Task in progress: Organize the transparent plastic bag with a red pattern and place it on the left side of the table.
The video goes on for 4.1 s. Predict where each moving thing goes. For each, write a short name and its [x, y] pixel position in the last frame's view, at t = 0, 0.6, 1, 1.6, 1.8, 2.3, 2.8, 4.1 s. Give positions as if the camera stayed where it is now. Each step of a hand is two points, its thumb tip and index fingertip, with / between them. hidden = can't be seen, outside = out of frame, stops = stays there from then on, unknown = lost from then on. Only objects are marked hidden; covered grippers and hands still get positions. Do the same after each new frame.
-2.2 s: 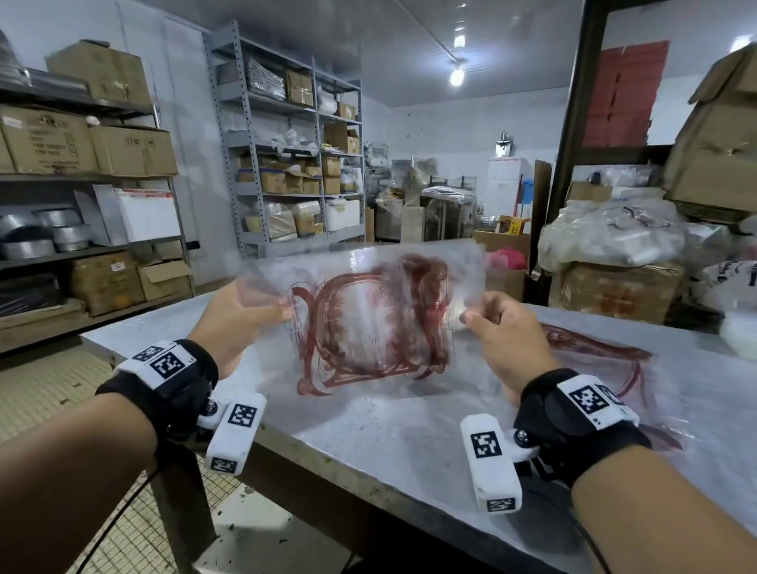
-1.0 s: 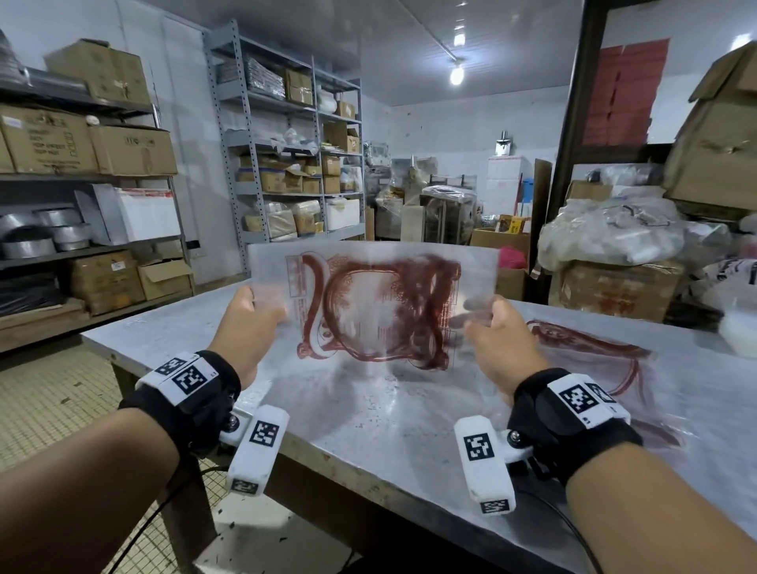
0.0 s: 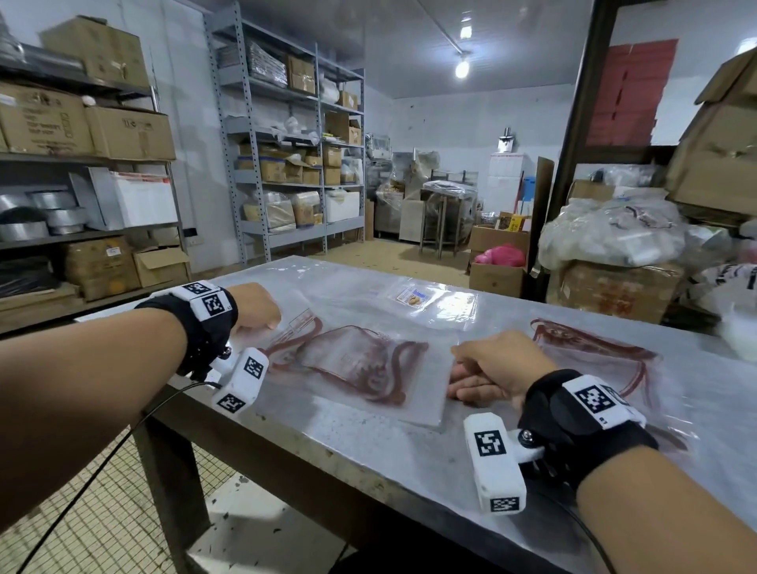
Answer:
clear plastic bags with red pattern: [349, 361] [398, 354] stops
clear plastic bags with red pattern: [606, 365] [606, 365] [606, 365] [630, 365] [623, 380] [625, 370] [630, 369] [624, 360]
left hand: [270, 324]/[268, 323] [475, 286]/[469, 289] [576, 321]/[555, 325] [538, 347]/[537, 320] [554, 349]/[536, 332] [543, 340]/[535, 309] [553, 322]/[546, 298] [544, 298]/[544, 302]
right hand: [454, 355]/[457, 370] [635, 288]/[633, 299] [656, 368]/[687, 397] [665, 343]/[707, 376] [656, 365]/[690, 391] [663, 341]/[687, 338] [666, 333]/[686, 324] [684, 315]/[663, 330]

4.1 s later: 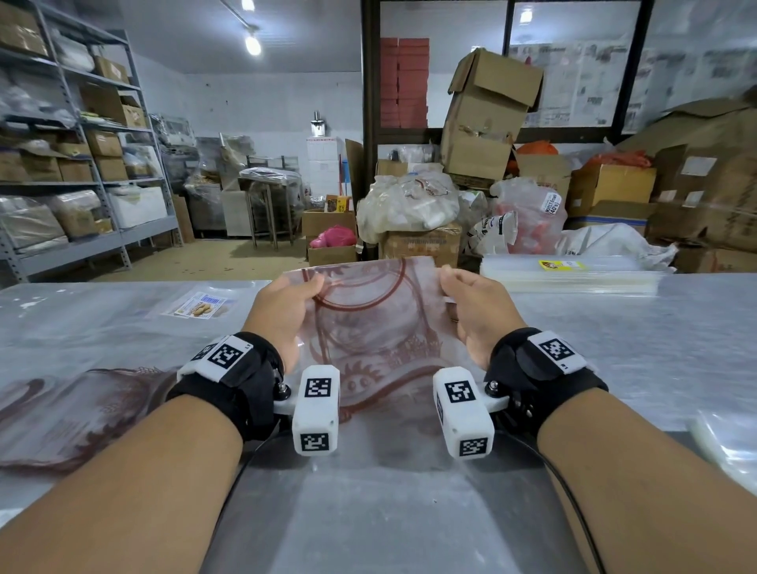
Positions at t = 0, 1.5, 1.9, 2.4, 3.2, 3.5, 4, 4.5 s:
clear plastic bags with red pattern: [376, 329] [411, 310] [411, 309] [399, 332] [393, 349] [389, 356] [374, 337] [375, 338]
left hand: [324, 277]/[326, 282] [303, 308]/[291, 303] [300, 305]/[297, 304] [327, 292]/[320, 296] [363, 295]/[358, 297] [340, 259]/[338, 302] [317, 279]/[339, 296] [330, 308]/[334, 306]

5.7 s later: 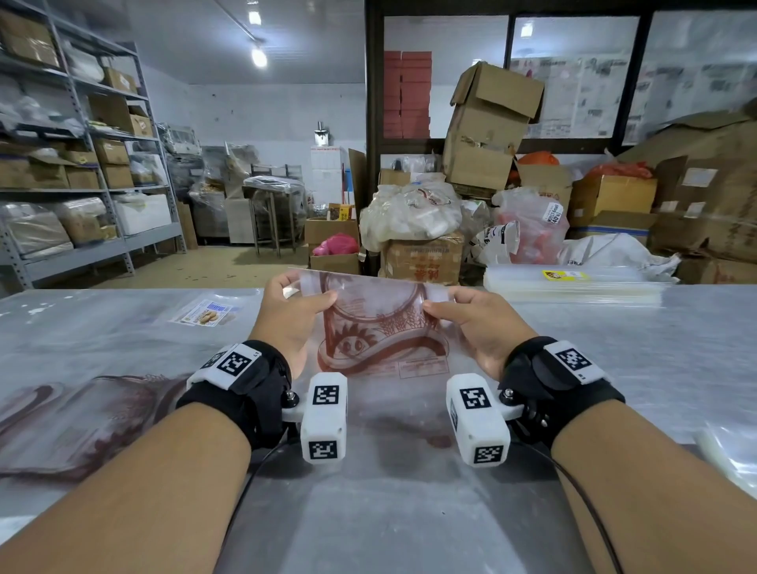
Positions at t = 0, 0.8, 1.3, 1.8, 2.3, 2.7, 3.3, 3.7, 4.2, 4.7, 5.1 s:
clear plastic bags with red pattern: [378, 331] [360, 305] [371, 290] [396, 293] [402, 291] [409, 303] [393, 289] stops
left hand: [339, 296]/[312, 273] [296, 258]/[312, 267] [322, 269]/[334, 267] [233, 228]/[291, 253] [310, 278]/[298, 265] [333, 292]/[328, 290] [303, 271]/[306, 264] [310, 281]/[286, 268] [301, 277]/[290, 282] [302, 274]/[295, 270] [305, 275]/[301, 269]
right hand: [421, 304]/[424, 308] [439, 263]/[402, 284] [425, 303]/[424, 306] [511, 307]/[509, 310] [509, 281]/[505, 268] [500, 275]/[514, 254] [495, 277]/[498, 264] [491, 274]/[502, 260] [497, 269]/[511, 258] [497, 268]/[499, 263] [531, 256]/[528, 258]

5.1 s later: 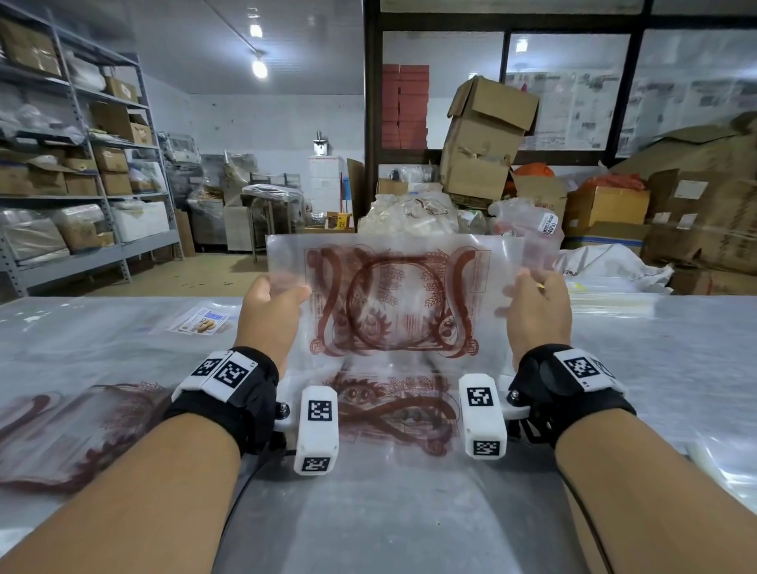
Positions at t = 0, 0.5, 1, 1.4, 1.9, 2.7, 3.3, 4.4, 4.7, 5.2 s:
clear plastic bags with red pattern: [395, 301] [393, 302] [400, 303] [398, 303] [394, 302] [393, 301] [387, 275] [103, 432] stops
left hand: [303, 285]/[299, 279] [299, 289]/[297, 283] [299, 296]/[282, 277] [301, 300]/[302, 291] [295, 303]/[294, 292] [298, 306]/[299, 294] [272, 253]/[281, 244] outside outside [336, 327]/[331, 331]
right hand: [525, 268]/[522, 270] [470, 272]/[484, 279] [500, 295]/[497, 283] [501, 290]/[502, 282] [500, 284]/[497, 291] [479, 293]/[478, 295] [486, 288]/[478, 282] [240, 383]/[244, 394] [282, 344]/[286, 347] [461, 341]/[477, 355]

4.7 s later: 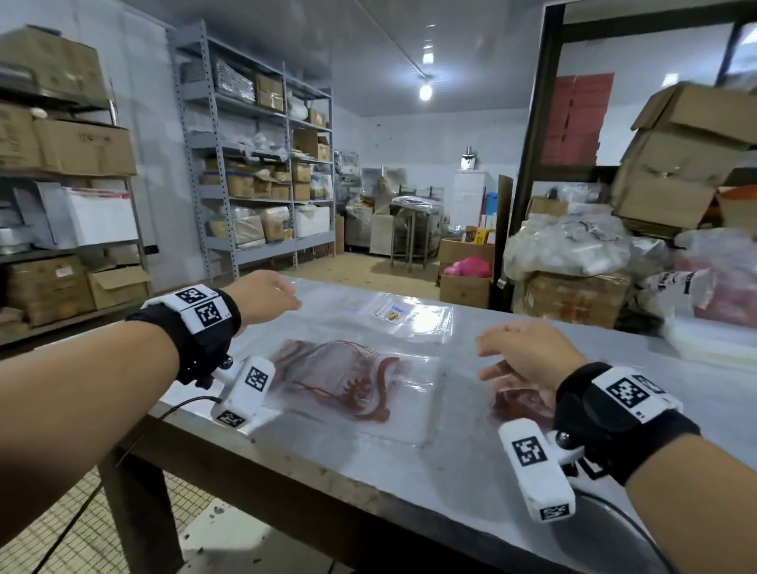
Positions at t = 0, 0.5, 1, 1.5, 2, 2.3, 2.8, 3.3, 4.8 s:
clear plastic bags with red pattern: [520, 402] [520, 402] [572, 397] [572, 389] [579, 391] [580, 391] [570, 380] [572, 379] [549, 331]
left hand: [300, 300]/[295, 298] [520, 338]/[511, 340] [543, 342]/[537, 340] [533, 359]/[520, 324] [538, 353]/[522, 340] [536, 348]/[530, 347] [530, 332]/[507, 308] [557, 317]/[551, 329] [513, 310]/[473, 303]
right hand: [481, 343]/[481, 346] [654, 379]/[676, 397] [633, 388]/[656, 375] [635, 385]/[651, 357] [642, 387]/[665, 354] [640, 388]/[661, 355] [632, 357]/[628, 365] [638, 343]/[647, 321] [614, 346]/[595, 344]

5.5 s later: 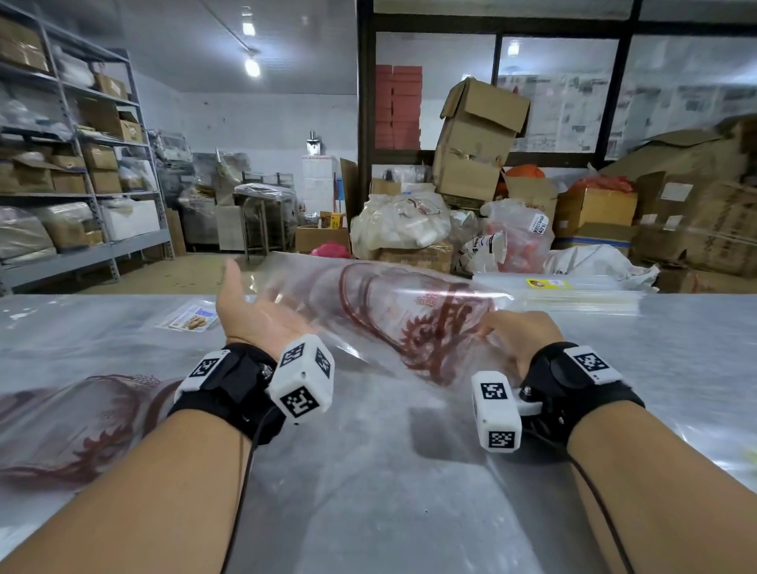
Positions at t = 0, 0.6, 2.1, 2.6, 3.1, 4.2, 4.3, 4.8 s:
clear plastic bags with red pattern: [390, 314] [430, 328] [408, 297] [403, 298] [402, 295] [403, 294] [403, 293] [416, 289]
left hand: [242, 252]/[292, 268] [370, 325]/[363, 328] [307, 292]/[304, 285] [306, 283]/[293, 282] [310, 297]/[308, 287] [306, 303]/[303, 290] [303, 303]/[306, 291] [313, 269]/[320, 260]
right hand: [484, 332]/[487, 335] [515, 304]/[516, 310] [481, 285]/[496, 275] [475, 289]/[492, 275] [489, 289]/[491, 287] [490, 290]/[493, 283] [492, 291]/[482, 296] [505, 303]/[497, 307]

